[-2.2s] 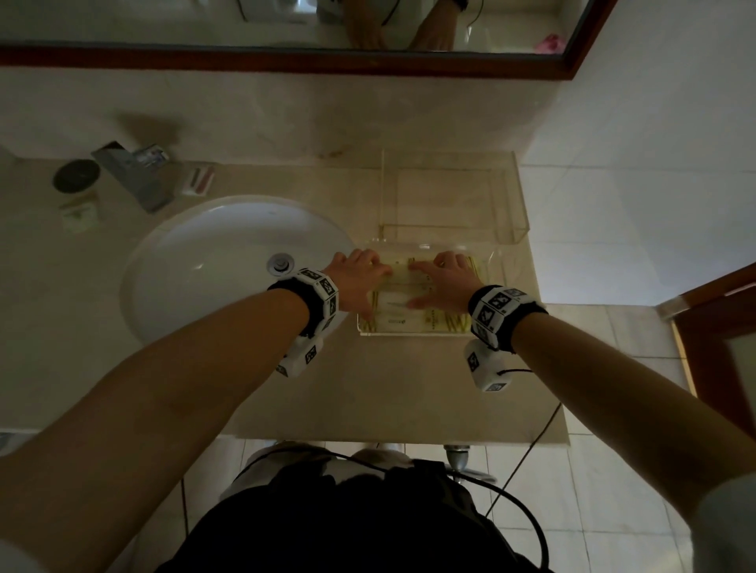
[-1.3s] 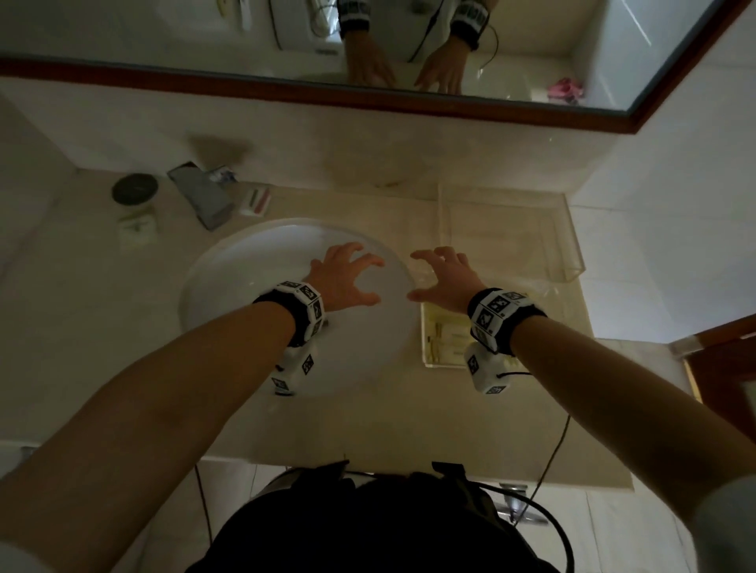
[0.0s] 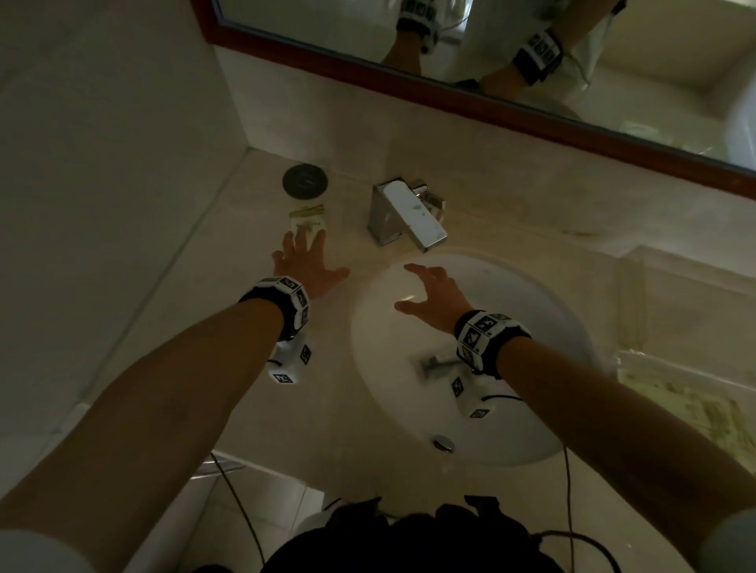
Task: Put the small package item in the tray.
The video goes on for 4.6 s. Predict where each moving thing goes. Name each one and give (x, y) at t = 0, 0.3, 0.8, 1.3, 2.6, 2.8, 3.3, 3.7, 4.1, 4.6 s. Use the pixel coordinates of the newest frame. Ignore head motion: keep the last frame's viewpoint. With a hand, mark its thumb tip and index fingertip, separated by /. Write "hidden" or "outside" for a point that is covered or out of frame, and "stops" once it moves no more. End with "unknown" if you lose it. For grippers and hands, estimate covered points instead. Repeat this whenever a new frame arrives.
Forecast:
small cream packet with gold stripes: (307, 223) (308, 223) (334, 247) (338, 257) (555, 368) (598, 380) (695, 420) (733, 460) (741, 475) (739, 475)
left hand: (348, 269)/(320, 231) (342, 264)/(315, 230) (334, 257)/(320, 255) (336, 276)/(308, 258) (530, 370)/(513, 362) (567, 380)/(564, 368) (669, 419)/(676, 380) (684, 448)/(688, 418) (678, 460)/(703, 436) (668, 459)/(701, 435)
right hand: (396, 303)/(408, 266) (394, 300)/(408, 261) (389, 309)/(401, 272) (401, 315)/(414, 277) (557, 364)/(584, 381) (610, 380)/(604, 377) (722, 416)/(703, 405) outside/(738, 441) outside/(725, 449) (747, 487)/(717, 438)

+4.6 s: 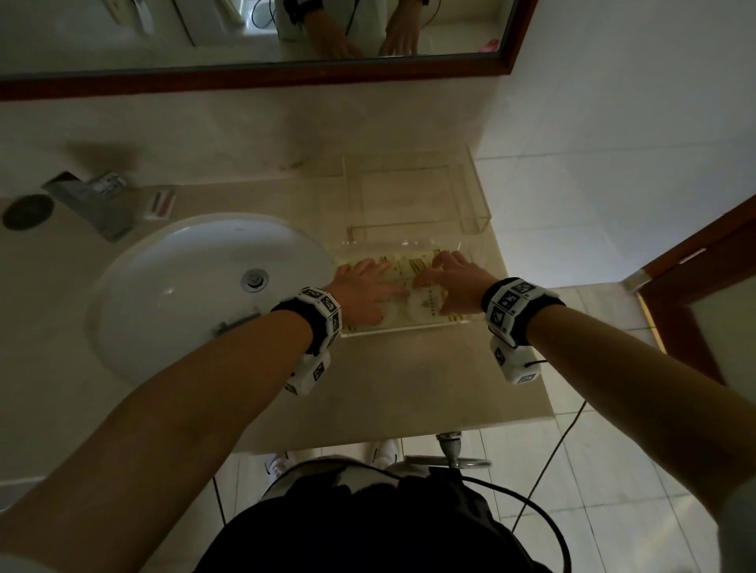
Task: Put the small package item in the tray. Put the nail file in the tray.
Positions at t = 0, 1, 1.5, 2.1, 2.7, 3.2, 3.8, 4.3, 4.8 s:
dark nail file in clear wrapper: (237, 324) (237, 324) (237, 324) (237, 324) (244, 320) (244, 311) (241, 278) (282, 262) (354, 261)
left hand: (380, 315)/(406, 285) (300, 279)/(296, 242) (200, 283)/(188, 253) (216, 308)/(211, 291) (231, 323)/(230, 314) (231, 313)/(234, 308) (222, 287)/(227, 278) (262, 269)/(264, 244) (327, 264)/(340, 246)
right hand: (442, 310)/(416, 283) (341, 280)/(324, 237) (235, 286)/(233, 247) (232, 303)/(242, 270) (249, 304)/(259, 279) (246, 300)/(251, 280) (250, 264)/(252, 264) (293, 259)/(286, 243) (378, 245)/(360, 243)

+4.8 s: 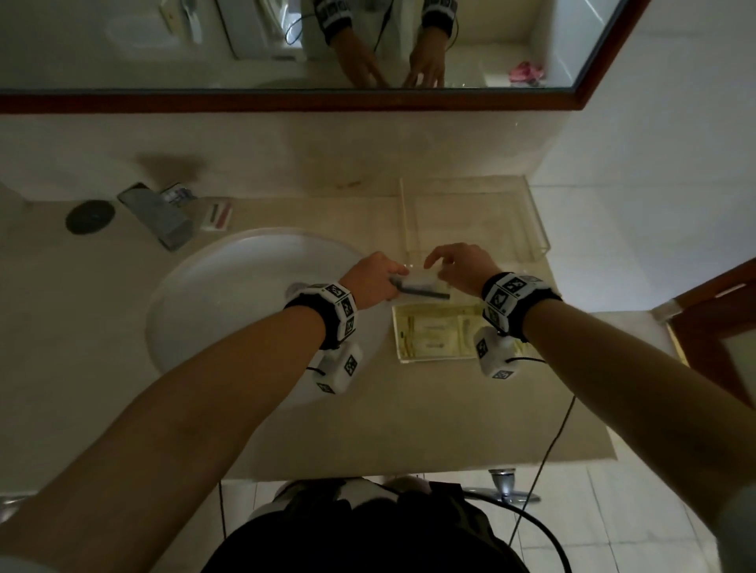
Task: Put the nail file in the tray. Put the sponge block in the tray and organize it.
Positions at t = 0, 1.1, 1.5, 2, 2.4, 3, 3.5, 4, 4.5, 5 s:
dark nail file in clear wrapper: (419, 287) (442, 295) (440, 285) (435, 288) (440, 287) (442, 289) (428, 289) stops
left hand: (393, 289)/(404, 271) (410, 291)/(427, 280) (410, 288)/(424, 272) (405, 290)/(423, 276) (408, 289)/(424, 278) (409, 290)/(424, 275) (339, 269)/(325, 238) (226, 269)/(208, 244) (201, 273)/(191, 252) (187, 264)/(180, 248)
right hand: (444, 273)/(425, 269) (463, 292)/(445, 279) (462, 289)/(446, 270) (456, 288)/(442, 272) (463, 283)/(447, 279) (465, 287)/(453, 278) (389, 267)/(382, 238) (267, 269)/(264, 234) (228, 255)/(227, 217) (225, 252)/(210, 212)

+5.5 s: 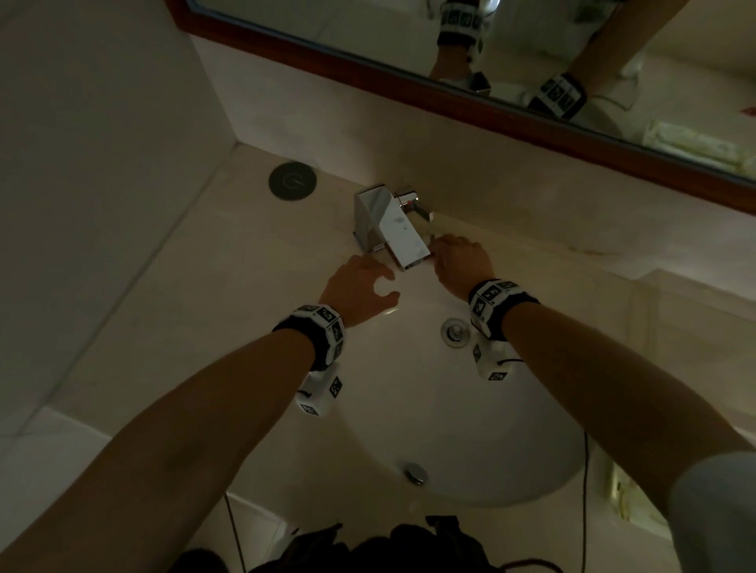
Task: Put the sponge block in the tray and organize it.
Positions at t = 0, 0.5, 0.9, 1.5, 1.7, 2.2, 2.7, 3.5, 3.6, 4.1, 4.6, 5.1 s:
white and red sponge block in clear wrapper: (432, 252) (447, 294) (488, 345) (652, 451) (704, 479) outside outside outside outside outside outside outside
left hand: (398, 295)/(391, 276) (436, 310)/(423, 271) (476, 342)/(463, 345) (609, 404)/(609, 418) (644, 426)/(649, 434) (725, 470)/(739, 437) outside (755, 540)/(745, 476) (755, 540)/(747, 477) (750, 539)/(740, 464) (743, 535)/(736, 462) (683, 465)/(683, 437)
right hand: (440, 258)/(429, 247) (461, 278)/(449, 278) (500, 333)/(485, 310) (650, 418)/(623, 398) (703, 438)/(669, 420) outside outside outside outside outside (751, 535)/(750, 479) (752, 515)/(746, 457)

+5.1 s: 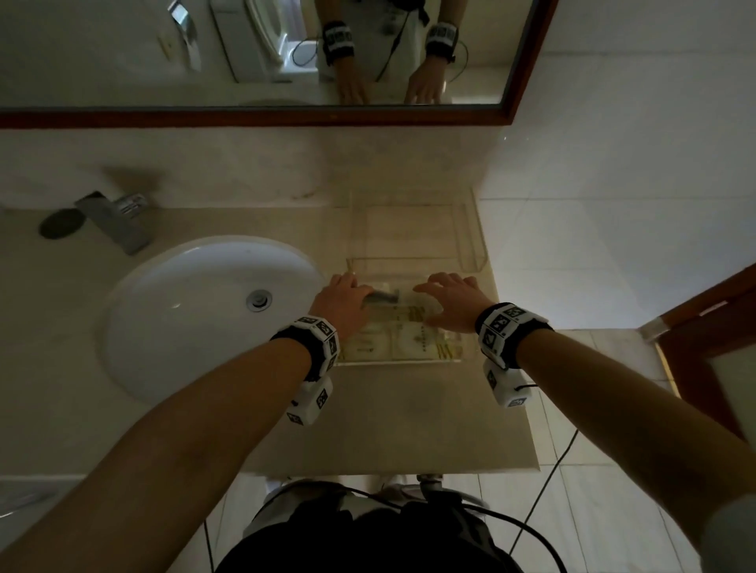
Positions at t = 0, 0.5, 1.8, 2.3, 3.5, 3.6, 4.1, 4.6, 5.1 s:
white and red sponge block in clear wrapper: (425, 305) (435, 201) stops
clear acrylic tray of toiletries: (399, 321) (399, 321) (418, 311) (411, 298) (412, 291) stops
left hand: (366, 304)/(373, 288) (368, 302)/(367, 286) (376, 285)/(353, 287) (371, 270)/(351, 275) (374, 265)/(357, 279) (374, 263)/(357, 278) (380, 261)/(347, 268) (380, 260)/(345, 268) (378, 256)/(352, 270)
right hand: (422, 319)/(415, 284) (416, 307)/(414, 283) (441, 292)/(493, 274) (431, 279)/(480, 266) (435, 268)/(484, 259) (435, 268)/(484, 259) (435, 267)/(481, 258) (424, 262)/(480, 249) (419, 263)/(482, 242)

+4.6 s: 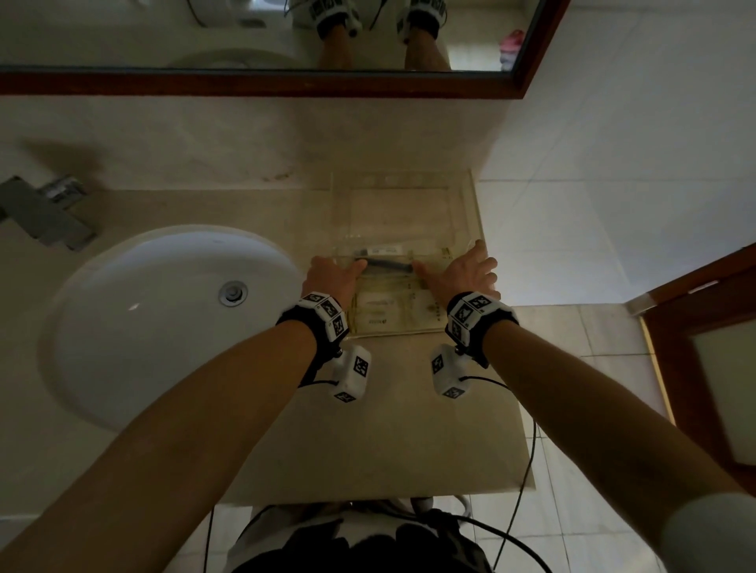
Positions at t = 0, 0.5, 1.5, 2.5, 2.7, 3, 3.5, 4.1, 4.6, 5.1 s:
clear acrylic tray of toiletries: (397, 292) (396, 291) (403, 285) (403, 265) (402, 266) (403, 265) (401, 252) (401, 241) (398, 237) (400, 232)
left hand: (365, 259)/(325, 265) (362, 254)/(333, 267) (375, 338)/(364, 248) (366, 311)/(355, 251) (365, 310)/(354, 250) (365, 309)/(354, 252) (362, 292)/(352, 254) (364, 282)/(353, 252) (361, 276)/(352, 248) (361, 267)/(352, 244)
right hand: (414, 262)/(477, 246) (409, 263)/(479, 238) (424, 337)/(449, 248) (433, 309)/(451, 246) (434, 314)/(444, 263) (442, 304)/(441, 263) (434, 298)/(443, 241) (442, 275)/(444, 243) (430, 270)/(445, 234) (438, 275)/(443, 237)

